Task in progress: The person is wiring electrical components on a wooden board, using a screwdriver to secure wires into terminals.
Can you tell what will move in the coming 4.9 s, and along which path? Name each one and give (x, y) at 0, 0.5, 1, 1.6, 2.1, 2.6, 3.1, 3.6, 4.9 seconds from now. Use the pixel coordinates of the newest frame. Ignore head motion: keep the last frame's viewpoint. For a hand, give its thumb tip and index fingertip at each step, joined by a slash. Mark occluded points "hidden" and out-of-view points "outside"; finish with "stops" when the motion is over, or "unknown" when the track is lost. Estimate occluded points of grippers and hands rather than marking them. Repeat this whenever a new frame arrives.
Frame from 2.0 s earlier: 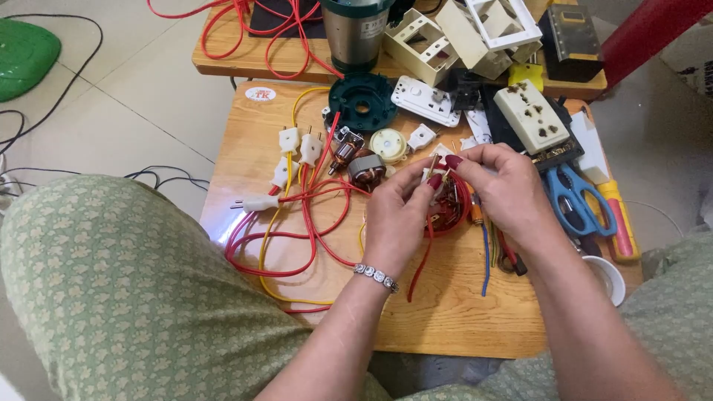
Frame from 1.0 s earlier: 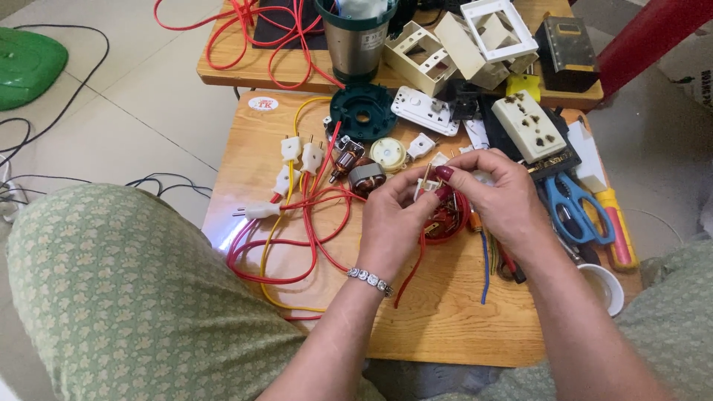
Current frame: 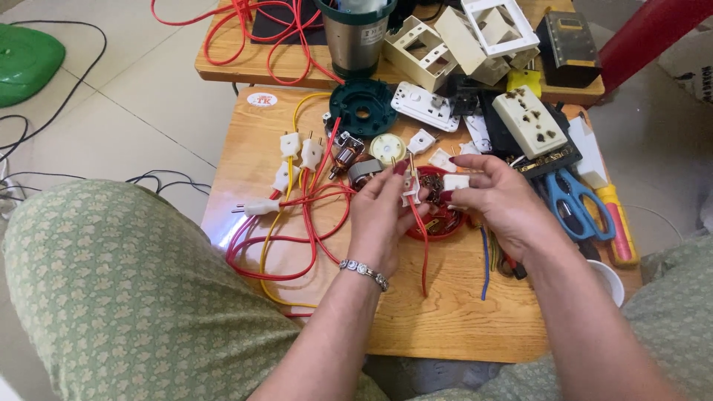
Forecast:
white two-pin plug with red cord: (411, 187) (409, 181) (420, 184) (427, 176) (422, 174) (399, 175) (403, 175) (410, 167) (400, 164)
white plug cover: (456, 184) (446, 178) (426, 182) (427, 175) (423, 173) (402, 175) (405, 174) (411, 166) (400, 163)
left hand: (403, 174)/(403, 166) (390, 166)/(408, 160) (392, 157)/(419, 153) (432, 166)/(430, 149) (422, 169)/(418, 152) (385, 163)/(384, 162) (393, 166)/(391, 164) (396, 162)/(406, 169) (397, 168)/(396, 164)
right hand: (451, 207)/(460, 163) (443, 180)/(452, 158) (430, 181)/(445, 161) (430, 178)/(439, 160) (427, 180)/(429, 161) (404, 201)/(399, 204) (409, 193)/(404, 199) (418, 184)/(414, 188) (416, 191)/(410, 185)

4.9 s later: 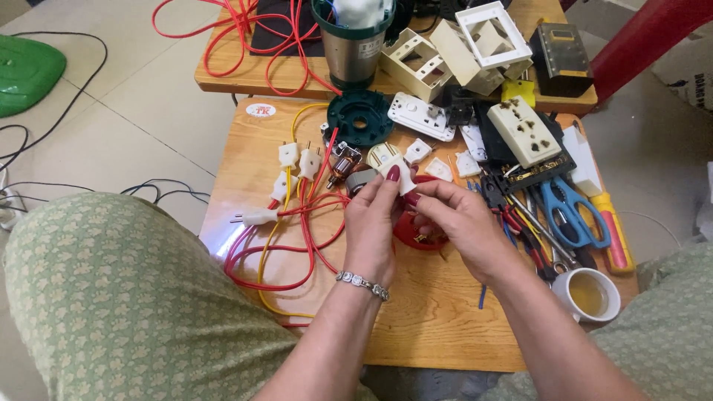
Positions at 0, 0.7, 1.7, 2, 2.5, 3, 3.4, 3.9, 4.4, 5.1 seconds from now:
white two-pin plug with red cord: (397, 174) (399, 175) (433, 186) (420, 186) (392, 180) (387, 177) (389, 175) (393, 178) (416, 187) (427, 190)
white plug cover: (397, 173) (399, 174) (433, 186) (420, 185) (392, 179) (387, 176) (389, 174) (393, 177) (416, 186) (427, 189)
left hand: (394, 178)/(393, 173) (401, 175)/(389, 171) (432, 200)/(420, 183) (417, 199)/(406, 182) (394, 193)/(380, 180) (390, 189)/(377, 176) (393, 188)/(380, 176) (396, 193)/(383, 180) (417, 203)/(406, 188) (425, 207)/(417, 190)
right hand: (413, 200)/(407, 194) (422, 178)/(426, 167) (441, 174)/(439, 174) (443, 181)/(444, 180) (428, 226)/(423, 221) (422, 228)/(425, 224) (429, 217)/(429, 215) (424, 227)/(424, 225) (431, 200)/(431, 192) (428, 196)/(444, 181)

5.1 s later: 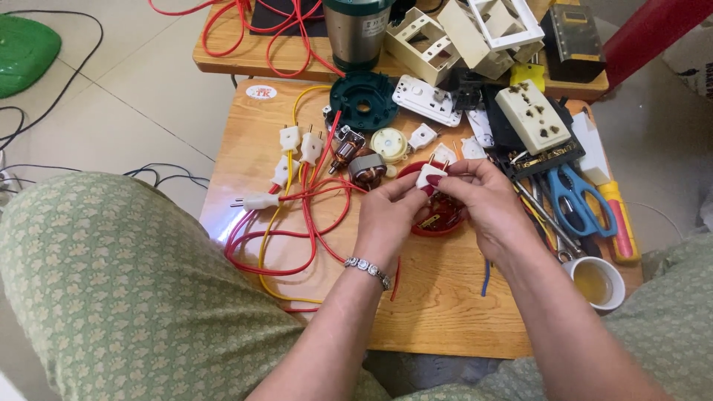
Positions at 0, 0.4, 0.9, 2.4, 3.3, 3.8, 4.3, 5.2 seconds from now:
white two-pin plug with red cord: (430, 177) (428, 174) (428, 174) (430, 174) (430, 172) (431, 173) (431, 173) (444, 180)
white plug cover: (430, 176) (428, 173) (428, 173) (430, 173) (430, 171) (431, 172) (431, 172) (444, 180)
left hand: (428, 195)/(419, 178) (427, 192)/(415, 175) (426, 190)/(415, 174) (425, 194)/(416, 170) (426, 193)/(416, 170) (426, 192)/(417, 170) (428, 191)/(417, 171) (444, 212)/(447, 174)
right hand: (431, 183)/(447, 168) (438, 177)/(447, 162) (436, 185)/(446, 165) (439, 184)/(448, 163) (439, 182)/(447, 162) (437, 183)/(447, 162) (442, 176)/(447, 159) (453, 172)/(456, 177)

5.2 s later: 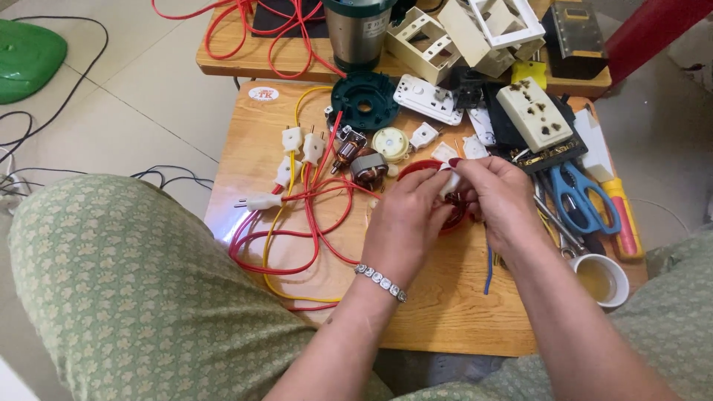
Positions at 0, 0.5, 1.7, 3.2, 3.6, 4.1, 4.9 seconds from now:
white two-pin plug with red cord: (448, 178) (418, 166) (365, 152) (375, 151) (406, 162) (422, 166) (424, 165)
white plug cover: (448, 178) (418, 166) (365, 151) (375, 150) (406, 161) (422, 164) (424, 164)
left hand: (448, 210)/(450, 172) (416, 180)/(410, 165) (370, 159)/(364, 156) (379, 159)/(375, 159) (409, 170)/(399, 170) (424, 182)/(413, 175) (421, 180)/(411, 172)
right hand: (457, 170)/(460, 175) (452, 161)/(449, 174) (413, 217)/(412, 214) (423, 206)/(423, 201) (440, 175)/(431, 160) (433, 172)/(433, 163) (432, 174)/(444, 158)

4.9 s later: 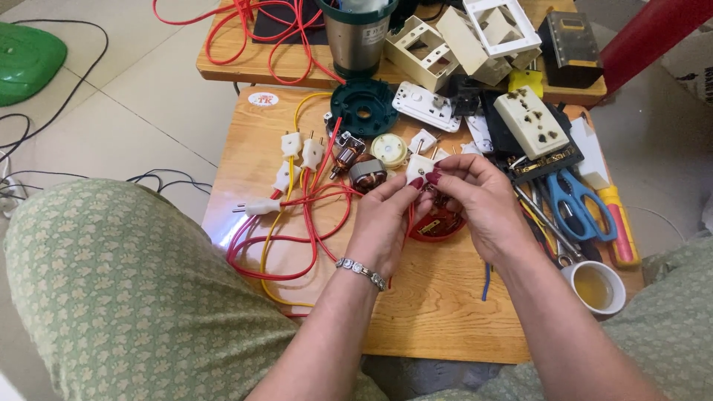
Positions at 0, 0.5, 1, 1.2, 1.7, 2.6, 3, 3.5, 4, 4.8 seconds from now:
white two-pin plug with red cord: (420, 170) (425, 171) (424, 171) (403, 169) (398, 174) (396, 178) (394, 181) (398, 181) (400, 179) (404, 179)
white plug cover: (420, 169) (425, 169) (424, 170) (403, 168) (398, 173) (396, 176) (394, 180) (398, 180) (400, 178) (404, 177)
orange screwdriver: hidden hidden hidden (473, 205) (473, 205) (467, 174) (439, 207) stops
left hand: (418, 186)/(408, 178) (422, 188)/(411, 178) (421, 189)/(410, 178) (405, 184)/(393, 177) (398, 190)/(387, 181) (397, 193)/(385, 184) (390, 199)/(386, 180) (393, 200)/(388, 179) stops
right hand: (429, 179)/(440, 164) (432, 178)/(447, 165) (433, 179)/(445, 168) (471, 179)/(472, 165) (502, 210)/(503, 210) (470, 196)/(460, 192) (453, 230)/(440, 210) (460, 228)/(448, 212) (458, 226)/(448, 210) (462, 221)/(445, 231)

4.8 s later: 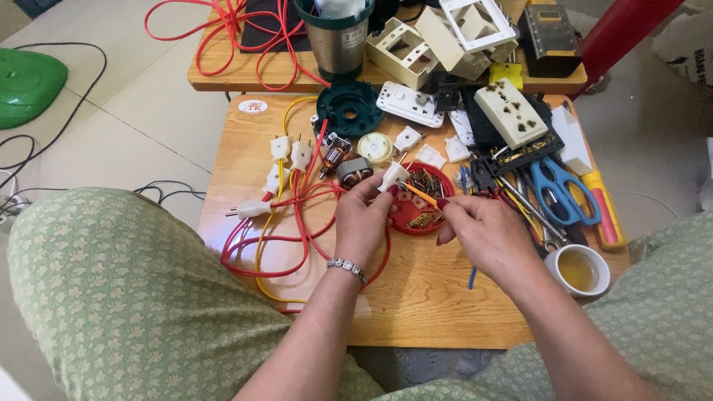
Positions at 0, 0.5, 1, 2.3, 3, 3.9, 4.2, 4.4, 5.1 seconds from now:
right hand: (449, 214)/(435, 225) (443, 218)/(448, 204) (439, 218)/(439, 213) (437, 230)/(441, 215) (445, 224)/(439, 226) (431, 227)/(439, 220) (436, 226)/(428, 227) (434, 231)/(439, 220) (439, 227)/(439, 223)

